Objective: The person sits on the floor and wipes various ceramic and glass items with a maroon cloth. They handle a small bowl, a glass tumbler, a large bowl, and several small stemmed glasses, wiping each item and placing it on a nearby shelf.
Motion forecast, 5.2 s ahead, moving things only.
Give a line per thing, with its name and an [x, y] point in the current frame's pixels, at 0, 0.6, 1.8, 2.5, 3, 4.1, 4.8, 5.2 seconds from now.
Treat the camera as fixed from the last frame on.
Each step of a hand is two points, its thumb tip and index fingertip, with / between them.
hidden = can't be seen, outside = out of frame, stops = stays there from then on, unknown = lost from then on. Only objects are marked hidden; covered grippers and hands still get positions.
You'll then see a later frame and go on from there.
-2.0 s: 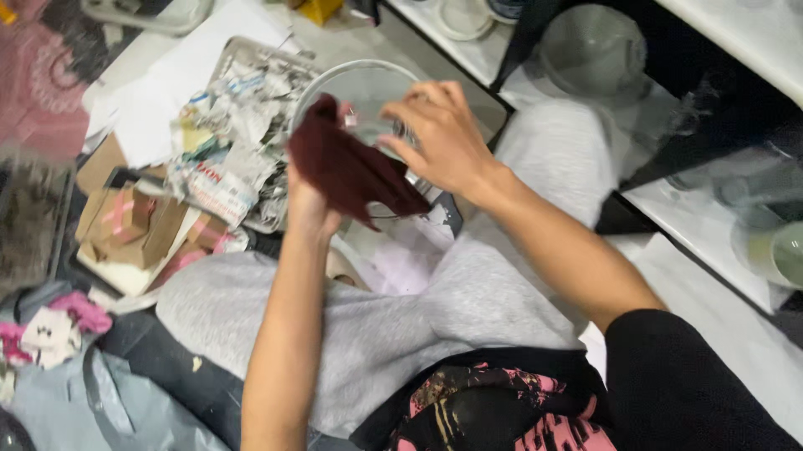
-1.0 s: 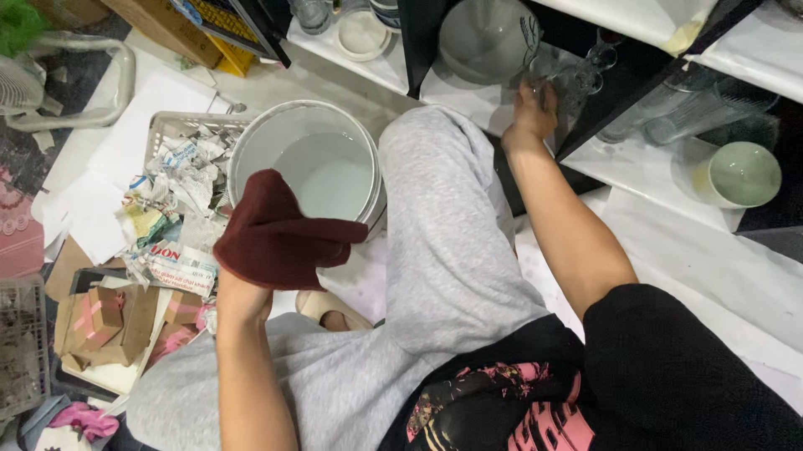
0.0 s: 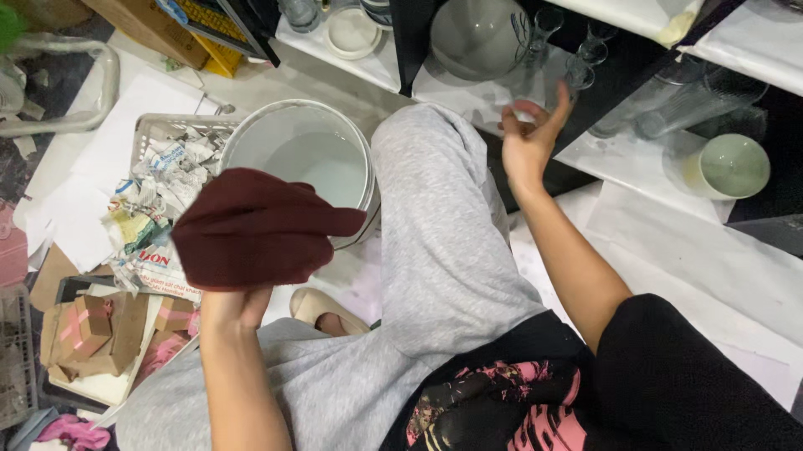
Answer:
maroon cloth: [257, 231] [246, 249] [249, 244] [303, 262] [291, 262] [239, 234] [245, 238] [254, 239]
small stemmed glass: [573, 80] [585, 83] [262, 264] [282, 223] [280, 223] [202, 203] [220, 217] [210, 210]
left hand: [232, 235]/[246, 220] [183, 233]/[244, 206] [228, 248]/[244, 228] [310, 257]/[310, 234] [294, 263]/[292, 228] [238, 225]/[241, 208] [278, 234]/[282, 217] [218, 230]/[244, 213]
right hand: [508, 117]/[560, 88] [544, 110]/[552, 109] [264, 256]/[264, 238] [272, 221]/[280, 219] [278, 205]/[285, 209] [265, 250]/[263, 235] [268, 269]/[247, 246] [268, 232]/[269, 222]

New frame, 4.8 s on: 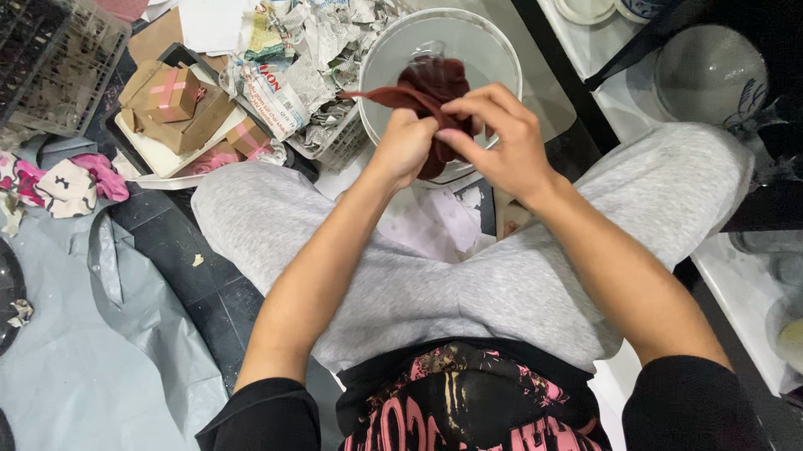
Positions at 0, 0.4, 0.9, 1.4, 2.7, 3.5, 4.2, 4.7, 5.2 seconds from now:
maroon cloth: [429, 100] [437, 106] [422, 90] [412, 97] [410, 134] [421, 95] [451, 122] [463, 129] [494, 96]
small stemmed glass: [428, 65] [428, 52] [435, 107] [424, 67] [446, 100] [467, 84] [481, 94] [501, 103] [705, 179]
left hand: [441, 119]/[455, 106] [420, 75]/[445, 77] [417, 69]/[434, 73] [367, 53]/[407, 39] [411, 71]/[436, 103] [432, 91]/[443, 106] [416, 68]/[454, 78] [459, 80]/[461, 75] [427, 65]/[471, 30]
right hand: [444, 138]/[452, 104] [463, 107]/[467, 100] [439, 127]/[446, 109] [450, 105]/[451, 81] [479, 120]/[468, 102] [516, 65]/[496, 104] [494, 128]/[497, 83] [505, 129]/[530, 91] [690, 172]/[721, 166]

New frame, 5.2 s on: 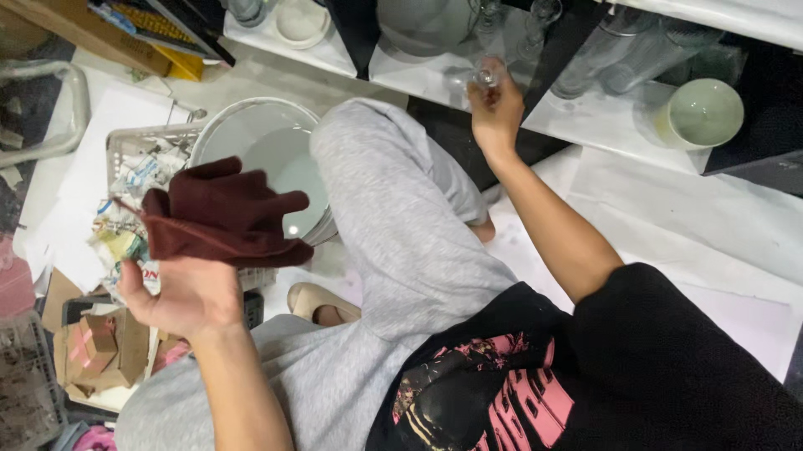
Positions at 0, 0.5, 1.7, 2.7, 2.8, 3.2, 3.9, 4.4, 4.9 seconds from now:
maroon cloth: [223, 218] [190, 235] [210, 252] [286, 261] [279, 258] [261, 230] [265, 225] [264, 265] [282, 271]
small stemmed glass: [484, 80] [488, 44] [492, 43] hidden hidden hidden hidden hidden hidden
small stemmed glass: [540, 23] [540, 23] [522, 37] [224, 224] [232, 213] [193, 215] [233, 214] hidden hidden
left hand: [128, 268]/[150, 202] [155, 282]/[121, 236] [167, 274]/[129, 231] [284, 248]/[257, 216] [279, 246]/[254, 216] [251, 246]/[220, 211] [259, 236]/[238, 210] [249, 236]/[265, 221] [289, 253]/[295, 228]
right hand: [470, 85]/[486, 60] [473, 59]/[490, 33] [500, 69]/[502, 65] [225, 223]/[217, 199] [229, 200]/[219, 187] [269, 209]/[279, 201] [249, 171]/[232, 164] [267, 251]/[231, 234] [288, 252]/[261, 238]

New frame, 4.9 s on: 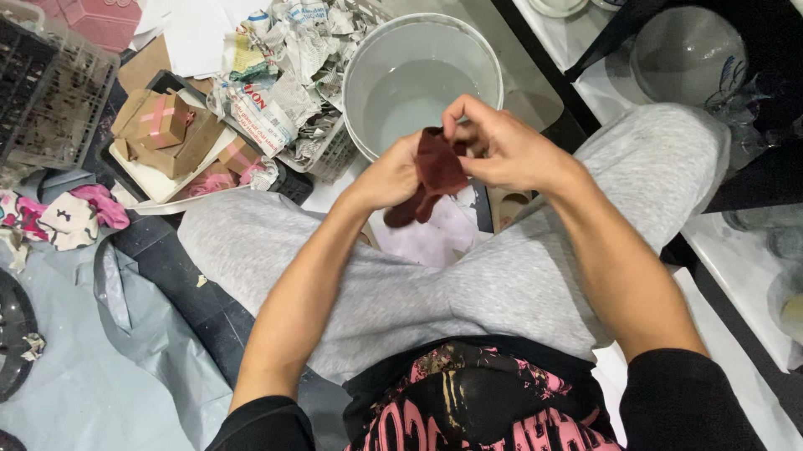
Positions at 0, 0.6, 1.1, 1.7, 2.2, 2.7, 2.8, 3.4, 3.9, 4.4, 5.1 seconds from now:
maroon cloth: [433, 173] [419, 157] [427, 173] [421, 141] [448, 172] [455, 132] [457, 133] [459, 127] [444, 138] [465, 182] [481, 172]
small stemmed glass: hidden hidden hidden hidden [467, 104] [462, 92] [461, 93] [468, 81] [462, 99] [498, 129] [686, 162]
left hand: [451, 163]/[465, 148] [424, 137]/[445, 125] [423, 158]/[442, 165] [412, 108]/[439, 121] [451, 152]/[461, 112] [448, 145]/[449, 86] [448, 144]/[450, 90] [455, 126]/[457, 89] [439, 113]/[446, 106] [464, 134]/[478, 147] [471, 146]/[485, 153]
right hand: [458, 162]/[450, 133] [441, 170]/[434, 146] [442, 203]/[443, 183] [445, 153]/[437, 132] [464, 120]/[464, 113] [483, 92]/[502, 73] [483, 99]/[513, 48] [484, 93]/[502, 36] [490, 87]/[491, 78] [501, 155]/[500, 110] [689, 145]/[723, 153]

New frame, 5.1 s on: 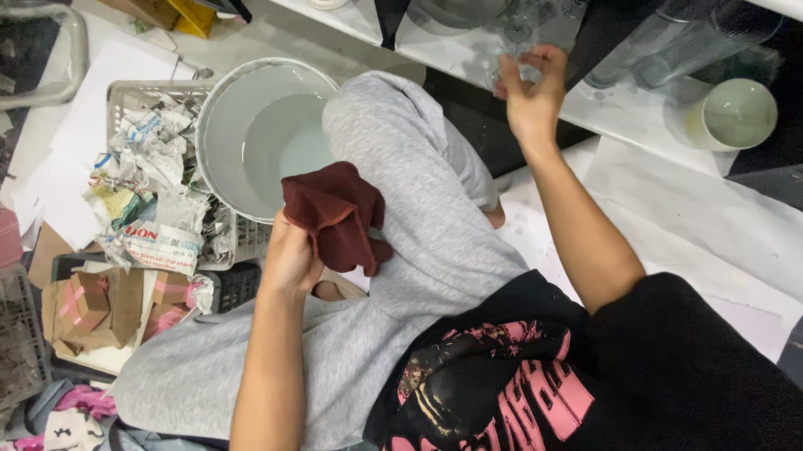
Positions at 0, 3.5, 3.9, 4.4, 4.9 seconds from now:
maroon cloth: [336, 213] [336, 216] [419, 209] [363, 195] [305, 249]
small stemmed glass: [514, 71] [506, 37] [506, 37] hidden hidden
small stemmed glass: hidden hidden hidden [425, 99] [233, 205]
left hand: [310, 200]/[328, 195] [334, 220]/[348, 195] [411, 227]/[418, 194] [323, 184]/[348, 161] [290, 250]/[283, 207]
right hand: [503, 60]/[535, 46] outside outside [435, 163]/[448, 99] [235, 197]/[246, 206]

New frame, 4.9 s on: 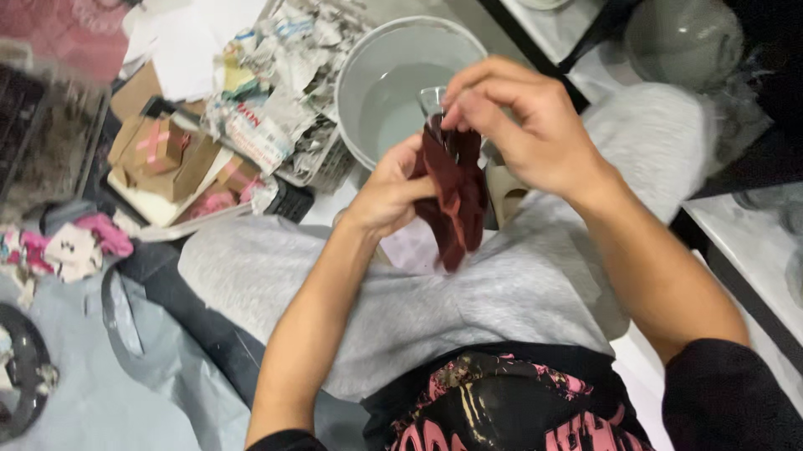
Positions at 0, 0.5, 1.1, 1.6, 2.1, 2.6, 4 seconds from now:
maroon cloth: [454, 188] [411, 151] [383, 117] [388, 111] [386, 112] [367, 117] [370, 114]
small stemmed glass: [437, 110] [406, 99] [338, 83] [361, 96] [381, 105] [391, 90] [402, 124]
left hand: [446, 180]/[457, 139] [392, 112]/[415, 111] [364, 104]/[370, 85] [364, 104]/[375, 74] [358, 106]/[365, 76] [366, 107]/[363, 77] [356, 102]/[370, 94]
right hand: [473, 102]/[459, 117] [429, 110]/[418, 94] [400, 144]/[412, 123] [408, 133]/[410, 108] [402, 142]/[414, 107] [423, 134]/[436, 80] [421, 143]/[431, 114]

